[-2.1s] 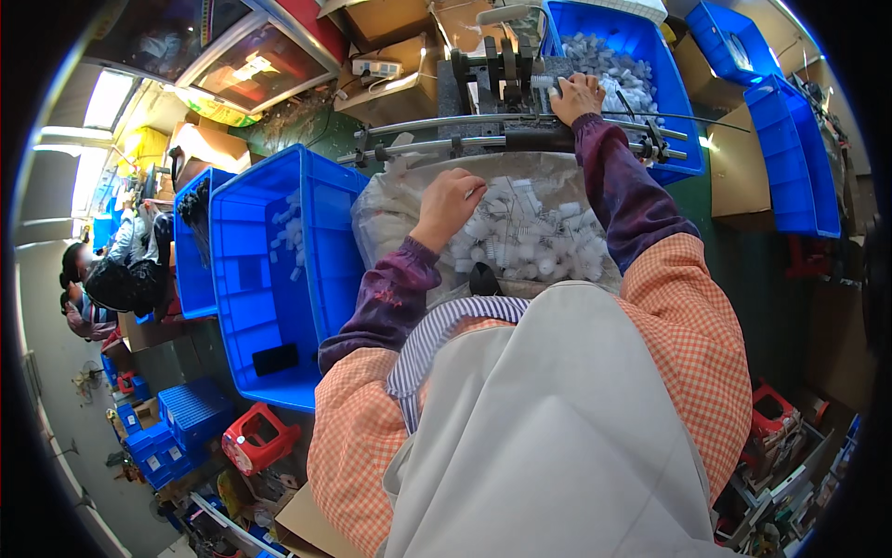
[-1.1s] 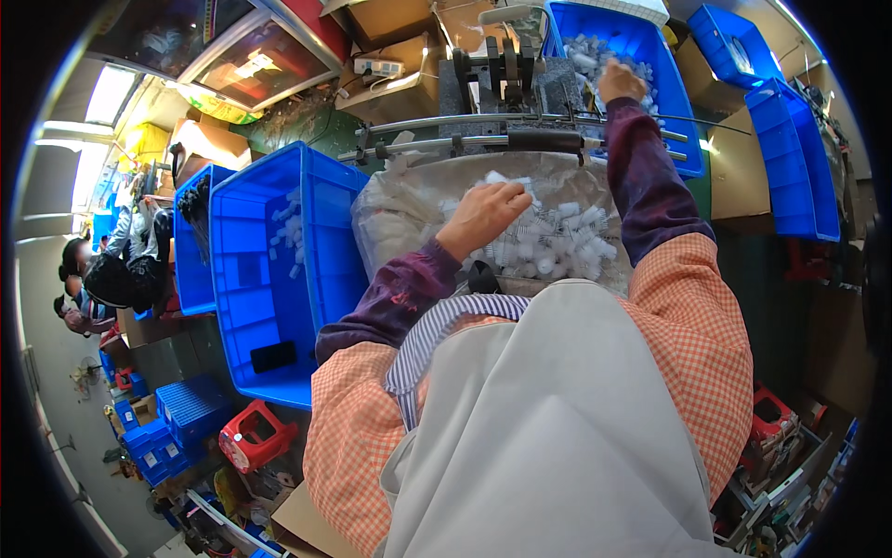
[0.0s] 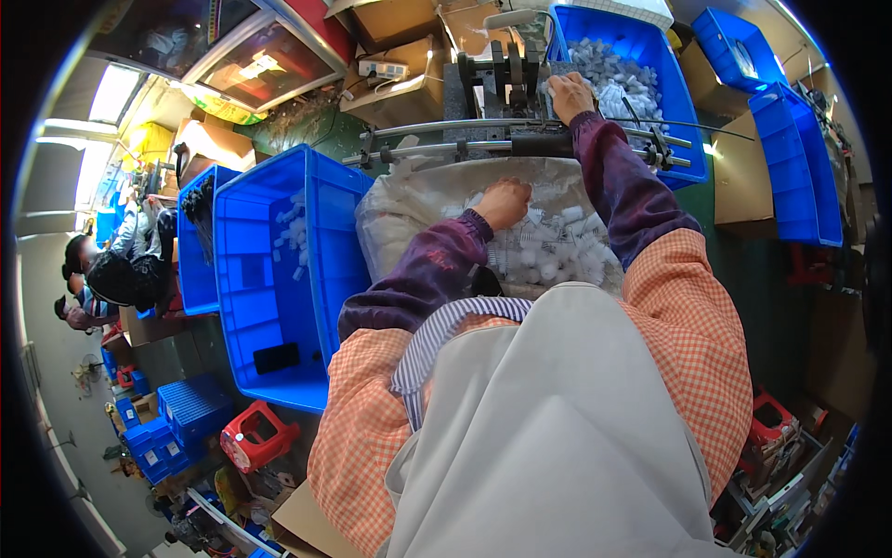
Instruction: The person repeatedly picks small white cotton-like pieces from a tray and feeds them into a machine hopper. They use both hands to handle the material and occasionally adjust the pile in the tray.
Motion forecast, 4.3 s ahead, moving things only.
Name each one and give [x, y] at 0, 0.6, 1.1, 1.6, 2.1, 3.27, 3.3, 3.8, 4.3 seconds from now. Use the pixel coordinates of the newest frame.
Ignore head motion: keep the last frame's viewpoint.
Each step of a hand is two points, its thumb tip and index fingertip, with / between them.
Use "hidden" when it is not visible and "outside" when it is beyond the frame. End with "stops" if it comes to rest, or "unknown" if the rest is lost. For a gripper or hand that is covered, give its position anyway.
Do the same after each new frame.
white bristle brush on wire stem: hidden hidden hidden hidden hidden [512, 177] [513, 176] [546, 158] [548, 89]
left hand: [525, 203]/[523, 199] [530, 204]/[530, 195] [524, 204]/[531, 203] [526, 205]/[530, 202] [525, 205]/[530, 202] [508, 177]/[511, 170] [508, 175]/[511, 168] [532, 157]/[533, 152] [524, 221]/[518, 205]
right hand: [552, 89]/[550, 84] [549, 87]/[547, 82] [557, 90]/[557, 81] [554, 89]/[554, 81] [551, 88]/[550, 81] [547, 94]/[551, 89] [552, 94]/[556, 89] [574, 110]/[572, 97] [556, 91]/[555, 87]

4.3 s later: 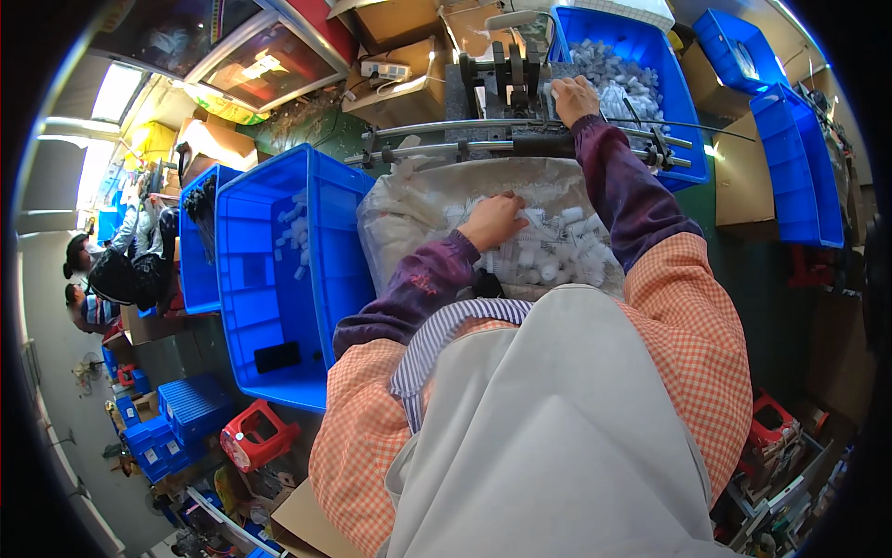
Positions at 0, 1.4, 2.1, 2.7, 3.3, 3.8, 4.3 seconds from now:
white bristle brush on wire stem: [549, 91] [529, 96] hidden hidden hidden hidden hidden
white bristle brush on wire stem: hidden hidden [546, 165] [547, 88] [548, 88] [527, 94] hidden
white bristle brush on wire stem: hidden hidden hidden hidden hidden [509, 199] [527, 179]
left hand: [525, 221]/[519, 206] [515, 184]/[514, 179] [534, 163]/[534, 159] [519, 229]/[521, 218] [512, 205]/[512, 203] [499, 189]/[501, 185] [515, 177]/[517, 170]
right hand: [557, 92]/[556, 88] [532, 97]/[537, 90] [584, 110]/[578, 96] [551, 91]/[553, 87] [561, 95]/[568, 90] [529, 96]/[535, 92] [589, 84]/[592, 81]

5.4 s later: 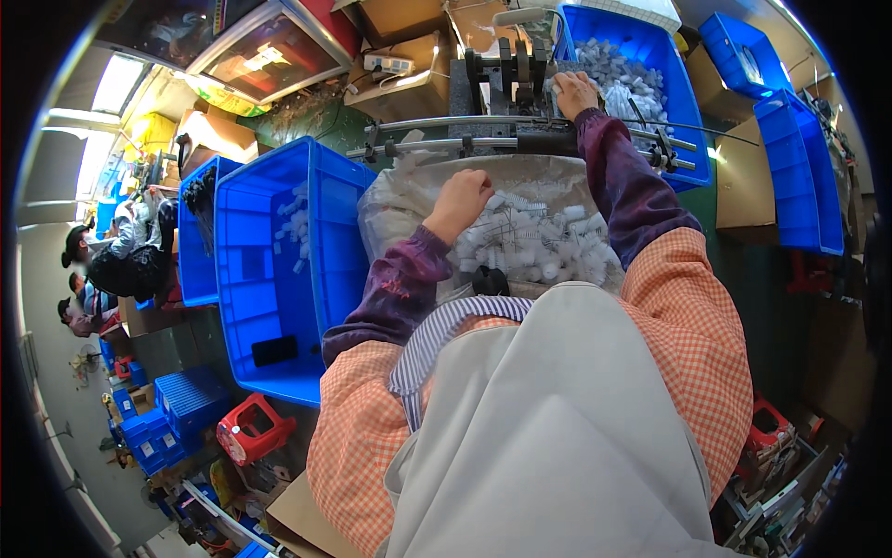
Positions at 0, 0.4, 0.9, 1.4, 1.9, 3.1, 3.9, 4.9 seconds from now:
white bristle brush on wire stem: [552, 85] [553, 85] [536, 93] hidden hidden hidden hidden hidden
white bristle brush on wire stem: hidden hidden hidden [520, 171] [563, 99] [555, 85] [549, 86] hidden
white bristle brush on wire stem: hidden hidden hidden hidden hidden hidden [499, 180] [557, 124]
left hand: [488, 192]/[486, 188] [486, 191]/[491, 187] [481, 170]/[481, 168] [513, 162]/[512, 158] [509, 175]/[494, 166] [481, 200]/[481, 192] [489, 177]/[495, 168] [545, 198]/[559, 182]
right hand: [555, 86]/[554, 81] [565, 94]/[572, 89] [539, 94]/[544, 87] [611, 84]/[615, 80] [562, 106]/[559, 101] [565, 92]/[571, 85] [565, 93]/[569, 90] [558, 129]/[555, 120]

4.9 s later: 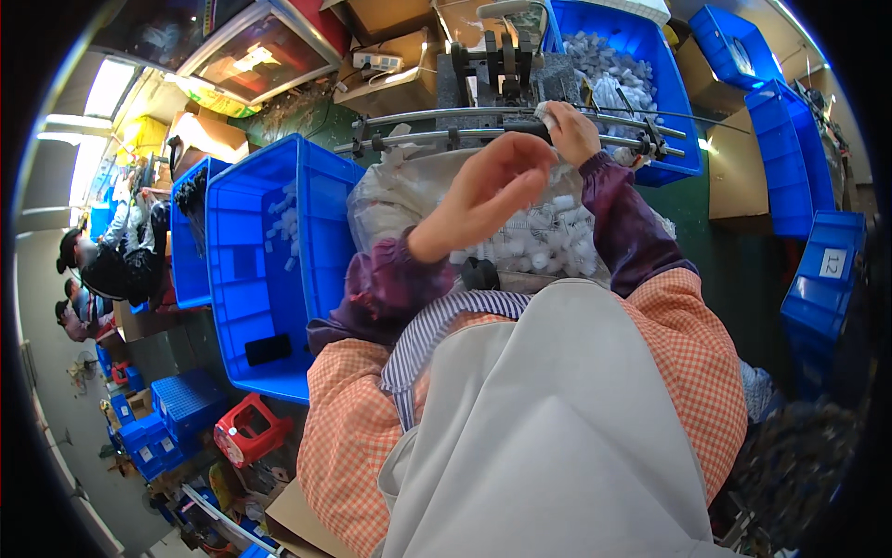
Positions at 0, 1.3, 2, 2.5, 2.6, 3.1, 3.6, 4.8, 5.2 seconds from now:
white bristle brush on wire stem: [545, 114] [547, 114] [551, 100] [546, 81] [545, 80] [542, 79] [539, 77] [563, 65] [563, 68]
left hand: [529, 182]/[543, 166] outside [487, 210]/[491, 180] [480, 212]/[468, 198] [482, 212]/[470, 200] [469, 198]/[458, 179] [465, 194]/[471, 186] [468, 197]/[472, 189] [466, 201]/[471, 195]
right hand: [546, 119]/[543, 111] [548, 117]/[549, 109] [561, 105]/[554, 92] [552, 85]/[549, 79] [552, 84]/[549, 79] [549, 83]/[548, 77] [546, 82]/[543, 75] [557, 84]/[566, 84] [561, 76]/[571, 80]

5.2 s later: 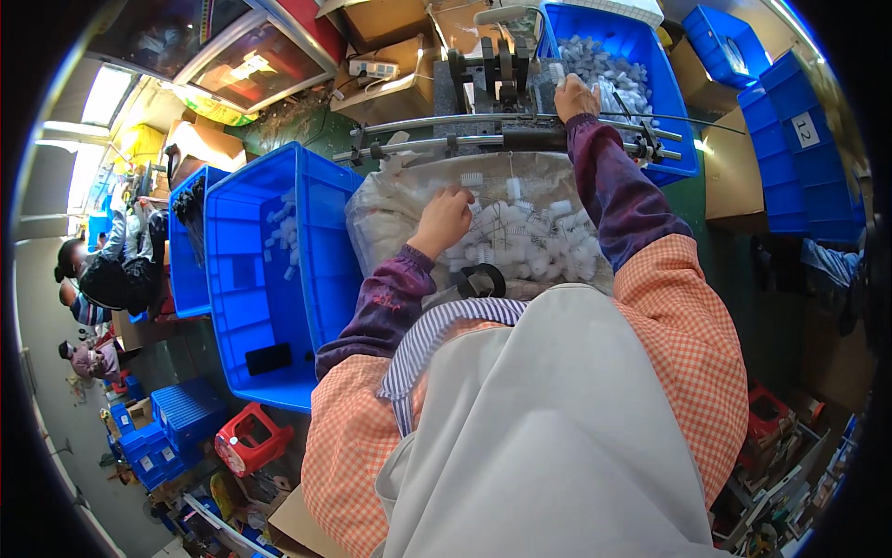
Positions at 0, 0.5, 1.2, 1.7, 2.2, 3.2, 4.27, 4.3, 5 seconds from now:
white bristle brush on wire stem: [556, 73] [550, 76] [557, 68] [538, 83] [537, 81] [535, 83] hidden hidden hidden
white bristle brush on wire stem: [471, 179] [471, 179] [471, 179] [471, 179] [471, 179] [476, 184] [535, 82] stops
left hand: [463, 208]/[469, 202] [464, 210]/[469, 203] [466, 210]/[470, 204] [459, 210]/[464, 194] [460, 212]/[470, 196] [464, 184]/[466, 177] [519, 198]/[507, 192] [518, 198]/[507, 192] [515, 190]/[508, 187]
right hand: [555, 81]/[565, 84] [556, 83]/[559, 81] [564, 74]/[563, 66] [543, 86]/[543, 80] [542, 84]/[545, 78] [548, 88]/[551, 86] [546, 85]/[543, 82] [544, 85]/[542, 82] [547, 91]/[555, 87]

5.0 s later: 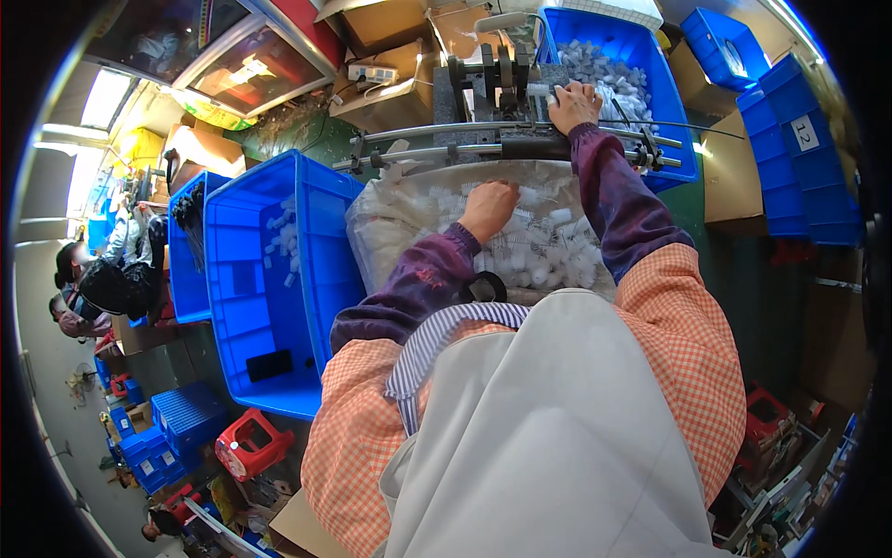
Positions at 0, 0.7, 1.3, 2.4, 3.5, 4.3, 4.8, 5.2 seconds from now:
white bristle brush on wire stem: hidden [525, 185] [537, 149] [541, 89] hidden hidden hidden hidden
white bristle brush on wire stem: hidden hidden hidden hidden [501, 172] [536, 89] stops
left hand: [517, 197]/[510, 195] [513, 192]/[510, 189] [527, 167]/[519, 163] [448, 199]/[448, 191] [497, 176]/[493, 162] [488, 201]/[485, 190] [483, 195]/[488, 184] [487, 193]/[495, 181]
right hand: [549, 98]/[557, 94] [555, 95]/[558, 91] [551, 145]/[538, 137] [550, 91]/[555, 87] [591, 84]/[598, 77] [543, 93]/[543, 89] [542, 92]/[540, 85] [548, 98]/[556, 94]

